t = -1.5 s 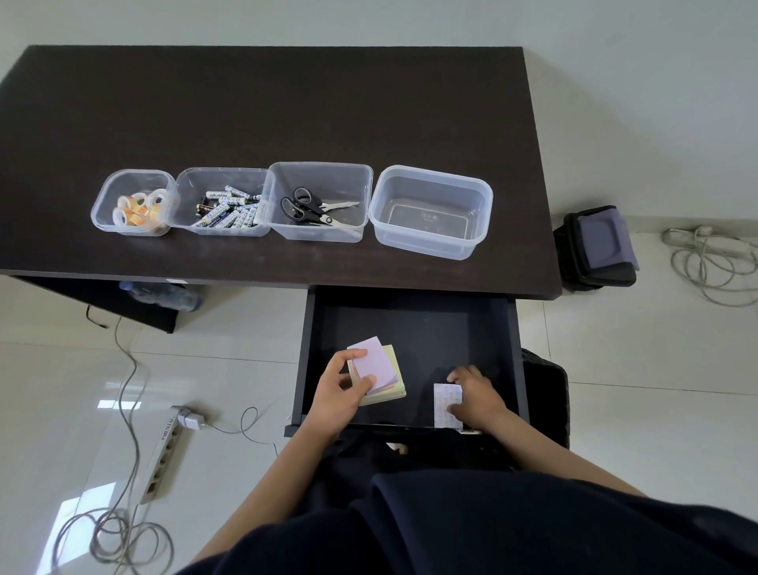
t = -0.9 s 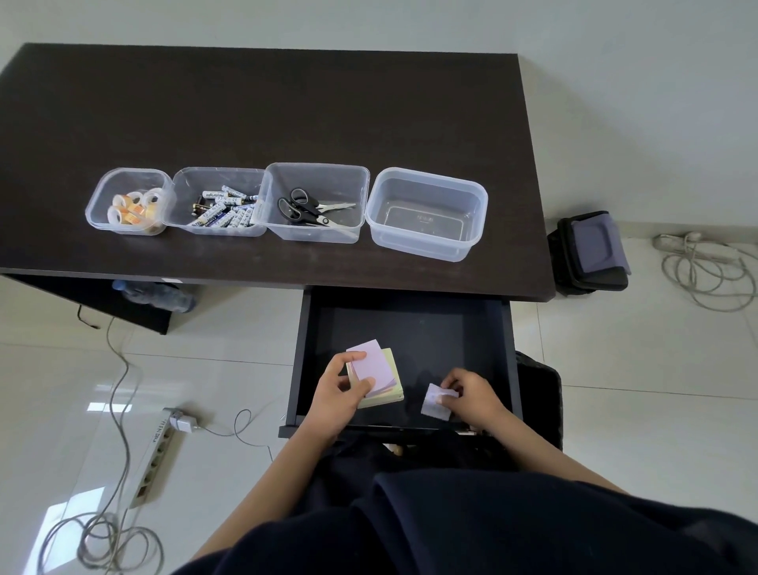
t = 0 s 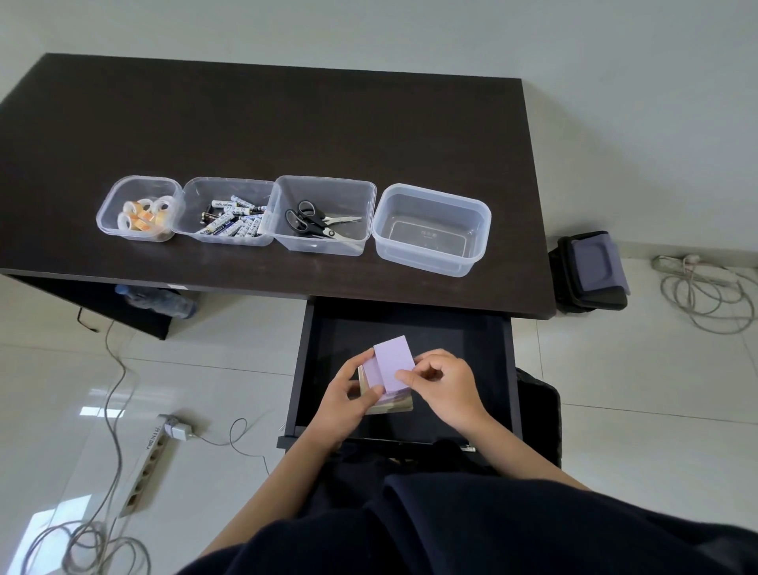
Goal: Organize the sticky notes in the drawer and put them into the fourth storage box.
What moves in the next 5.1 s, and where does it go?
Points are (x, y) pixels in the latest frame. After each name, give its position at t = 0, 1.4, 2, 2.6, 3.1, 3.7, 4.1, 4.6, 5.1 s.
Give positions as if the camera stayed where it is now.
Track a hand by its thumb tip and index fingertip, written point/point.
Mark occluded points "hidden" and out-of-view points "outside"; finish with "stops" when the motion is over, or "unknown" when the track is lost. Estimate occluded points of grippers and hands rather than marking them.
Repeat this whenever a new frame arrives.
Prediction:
stack of yellow and purple sticky notes: (384, 390) (392, 368) (392, 360) (393, 358) (395, 360) (393, 359) (395, 360) (396, 360) (401, 341)
purple sticky note pad: (396, 363) (402, 363) (404, 357) (397, 355) (393, 358) (387, 358) (390, 356) (391, 358) (402, 337)
left hand: (383, 386)/(377, 352) (396, 370)/(362, 351) (389, 364)/(391, 337) (387, 361)/(360, 336) (378, 361)/(367, 335) (369, 351)/(360, 331) (380, 353)/(370, 332) (379, 356)/(366, 336) (383, 337)/(375, 307)
right hand: (398, 376)/(410, 381) (399, 362)/(422, 337) (399, 358)/(414, 328) (404, 352)/(413, 321) (395, 359)/(397, 330) (391, 367)/(401, 356) (398, 359)/(405, 329) (401, 357)/(406, 331) (398, 338)/(412, 301)

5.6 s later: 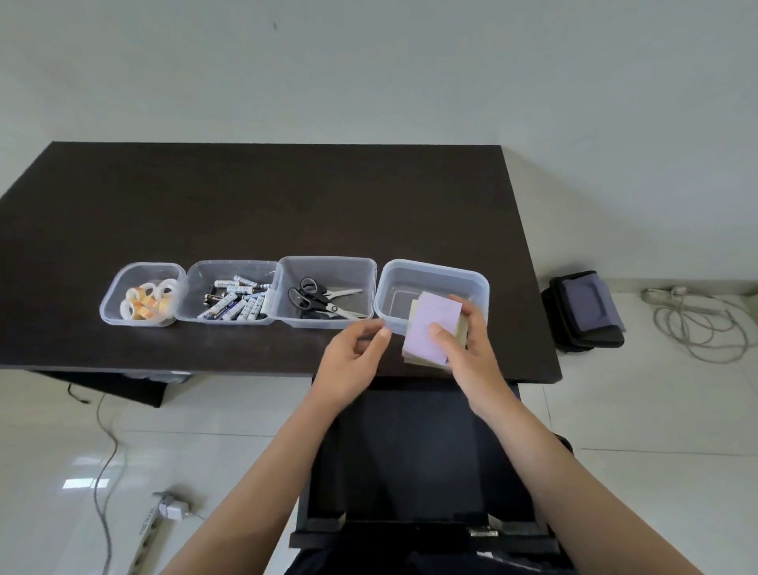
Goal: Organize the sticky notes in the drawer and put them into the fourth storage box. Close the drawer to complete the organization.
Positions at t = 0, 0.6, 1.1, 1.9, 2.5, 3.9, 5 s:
stack of yellow and purple sticky notes: (434, 337) (407, 300) (410, 307) (406, 304) (406, 305) (399, 297) (402, 301)
purple sticky note pad: (432, 326) (401, 291) (402, 296) (399, 293) (400, 292) stops
left hand: (385, 331)/(386, 324) (380, 294)/(384, 280) (379, 294)/(383, 279) (378, 294)/(378, 279) (377, 294)/(378, 278) (374, 292)/(368, 276) (339, 544)/(310, 509)
right hand: (431, 326)/(447, 299) (395, 288)/(414, 274) (412, 287)/(433, 280) (401, 291)/(424, 283) (418, 293)/(424, 281) (417, 283)/(420, 273) (401, 552)/(450, 539)

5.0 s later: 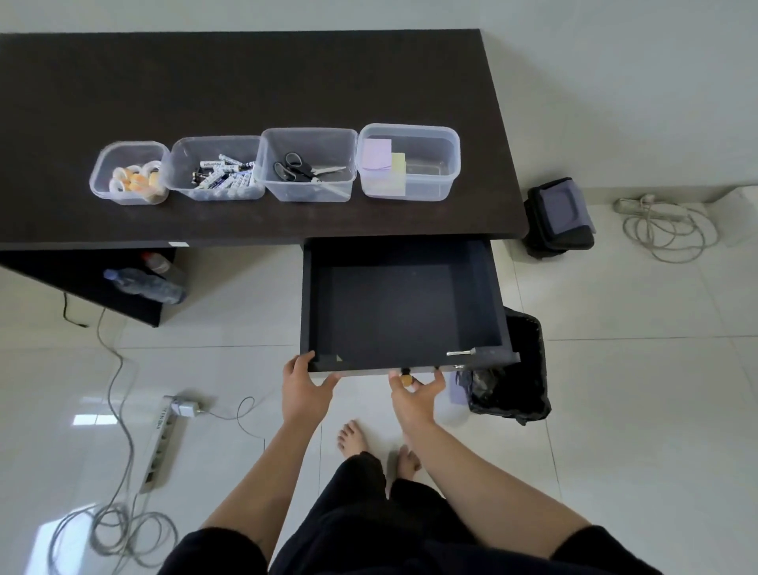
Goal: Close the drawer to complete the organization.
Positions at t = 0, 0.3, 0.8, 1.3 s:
black desk drawer: (404, 305) (405, 307) (403, 281) (405, 264)
left hand: (338, 370)/(311, 350) (333, 369)/(306, 349) (329, 310)/(294, 286) (330, 258)/(302, 231)
right hand: (391, 373)/(432, 367) (391, 371)/(439, 368) (387, 317)/(440, 315) (383, 262)/(439, 263)

